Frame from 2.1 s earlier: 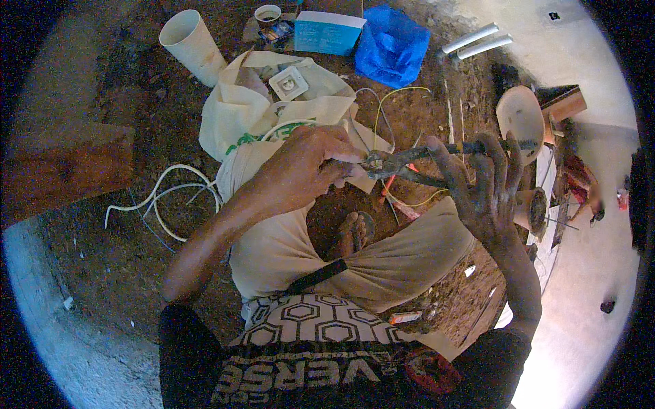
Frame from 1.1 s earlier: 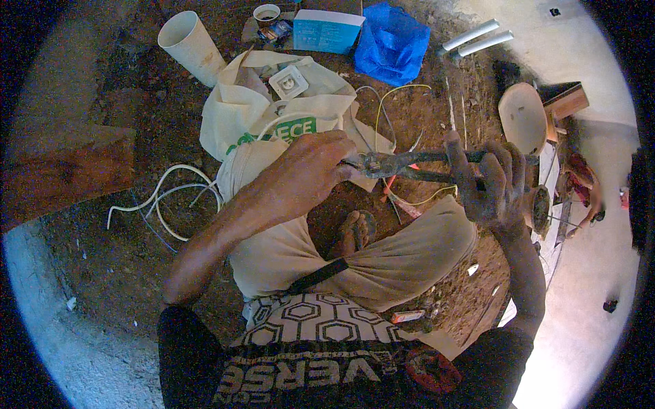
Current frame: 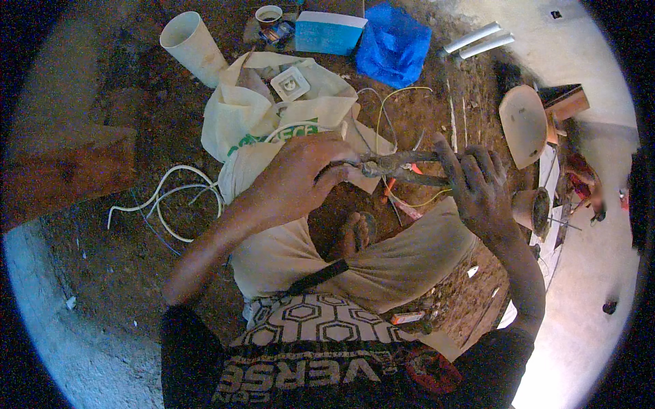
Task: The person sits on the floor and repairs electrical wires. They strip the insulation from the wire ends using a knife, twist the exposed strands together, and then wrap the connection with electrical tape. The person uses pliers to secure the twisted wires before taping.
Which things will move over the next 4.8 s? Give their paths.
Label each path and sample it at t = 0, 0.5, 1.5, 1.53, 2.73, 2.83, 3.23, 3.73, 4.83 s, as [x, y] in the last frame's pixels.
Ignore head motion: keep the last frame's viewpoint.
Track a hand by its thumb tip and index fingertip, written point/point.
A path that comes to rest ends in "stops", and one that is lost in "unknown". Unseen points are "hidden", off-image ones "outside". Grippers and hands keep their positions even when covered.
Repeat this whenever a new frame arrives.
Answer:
white cable with blue and black wires: [293, 125] [287, 113] [291, 105] [291, 105] [298, 126] [300, 125] [295, 118] [292, 117] [285, 106]
left hand: [340, 173]/[352, 158] [338, 181]/[352, 164] [326, 193]/[350, 167] [325, 193]/[350, 167] [326, 192]/[353, 175] [328, 193]/[356, 175] [328, 194]/[354, 177] [327, 194]/[349, 178] [323, 199]/[346, 174]
right hand: [461, 179]/[442, 139] [468, 172]/[444, 133] [467, 175]/[442, 130] [467, 176]/[442, 130] [470, 170]/[452, 134] [472, 170]/[454, 136] [467, 172]/[446, 139] [466, 176]/[446, 144] [467, 181]/[437, 141]

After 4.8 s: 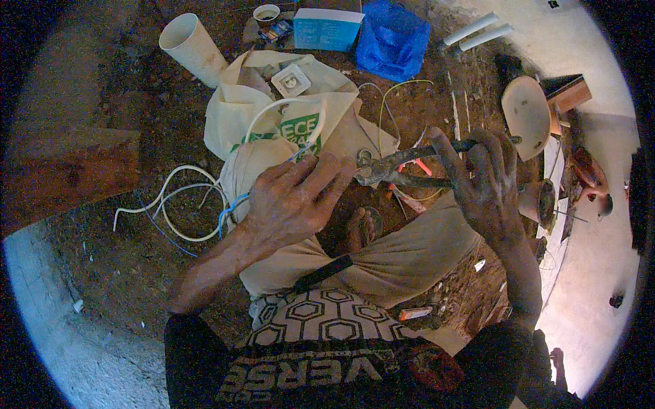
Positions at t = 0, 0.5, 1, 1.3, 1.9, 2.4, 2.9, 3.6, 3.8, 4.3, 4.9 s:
dark metal pliers: [420, 167] [419, 165] [416, 169] [418, 172] [416, 161] [412, 159] [413, 162] [409, 162] [417, 166] [411, 172] [408, 149]
white cable with blue and black wires: [285, 101] [283, 101] [284, 101] [285, 101] [289, 130] [288, 126] [291, 125] [284, 134] [291, 130] [282, 111] [290, 113]
left hand: [324, 193]/[347, 166] [323, 195]/[346, 167] [322, 192]/[345, 166] [324, 188]/[349, 164] [320, 186]/[346, 170] [315, 185]/[342, 165] [317, 184]/[343, 166] [321, 186]/[343, 169] [328, 182]/[343, 169] [320, 178]/[340, 161] [325, 154]/[338, 135]
right hand: [470, 171]/[438, 131] [467, 169]/[437, 129] [458, 178]/[435, 139] [455, 188]/[432, 149] [456, 174]/[427, 134] [450, 161]/[424, 122] [461, 165]/[434, 127] [447, 161]/[429, 129] [448, 163]/[442, 137] [433, 190]/[430, 169] [424, 170]/[421, 150]

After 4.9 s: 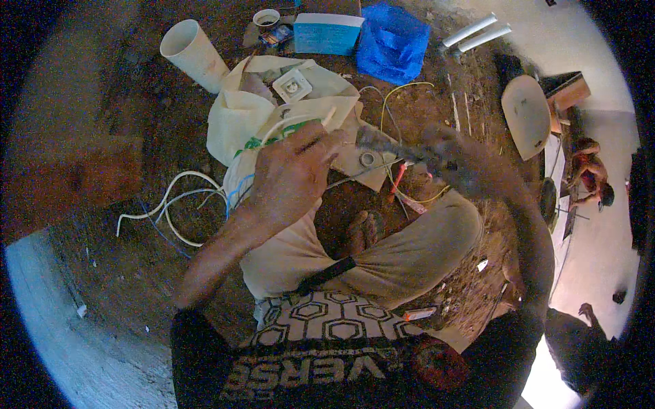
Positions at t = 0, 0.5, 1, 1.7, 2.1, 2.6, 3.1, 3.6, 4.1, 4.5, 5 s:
dark metal pliers: [409, 153] hidden hidden [422, 137] stops
white cable with blue and black wires: [292, 120] [316, 127] [337, 160] [305, 148] [276, 178] [277, 176] [287, 161] [281, 139] [287, 135] [296, 132] [299, 131]
left hand: [327, 160]/[340, 141] [318, 146]/[310, 103] [315, 176]/[275, 129] [269, 175]/[273, 168] [283, 230]/[280, 217] [290, 247]/[282, 220] [274, 205]/[273, 215] [270, 191]/[274, 196] [284, 195]/[275, 184] [275, 197]/[280, 171] [274, 197]/[288, 170]
right hand: [425, 174]/[421, 154] [426, 132]/[426, 121] [329, 158]/[309, 142] [308, 136]/[286, 130] [310, 184]/[288, 187] [312, 212]/[298, 202] [319, 210]/[313, 201] [313, 173]/[303, 169] [326, 182]/[304, 168] [337, 180]/[307, 163] [343, 182]/[312, 166]

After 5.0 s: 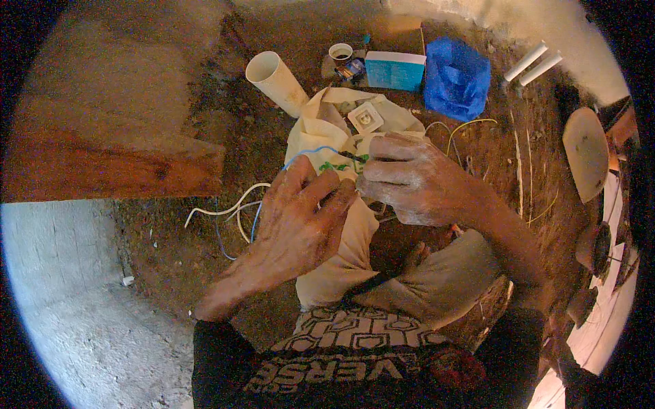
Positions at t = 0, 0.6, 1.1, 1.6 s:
white cable with blue and black wires: [360, 160] [369, 84] [347, 91] [369, 92]
roll of electrical tape: [451, 188] [451, 188] [410, 167] [366, 146]
left hand: [336, 210]/[349, 190] [307, 117]/[308, 116] [304, 126]/[301, 121] [326, 156]/[315, 132]
right hand: [392, 206]/[367, 188] [406, 99]/[400, 92] [424, 185]/[425, 180] [382, 172]/[376, 147]

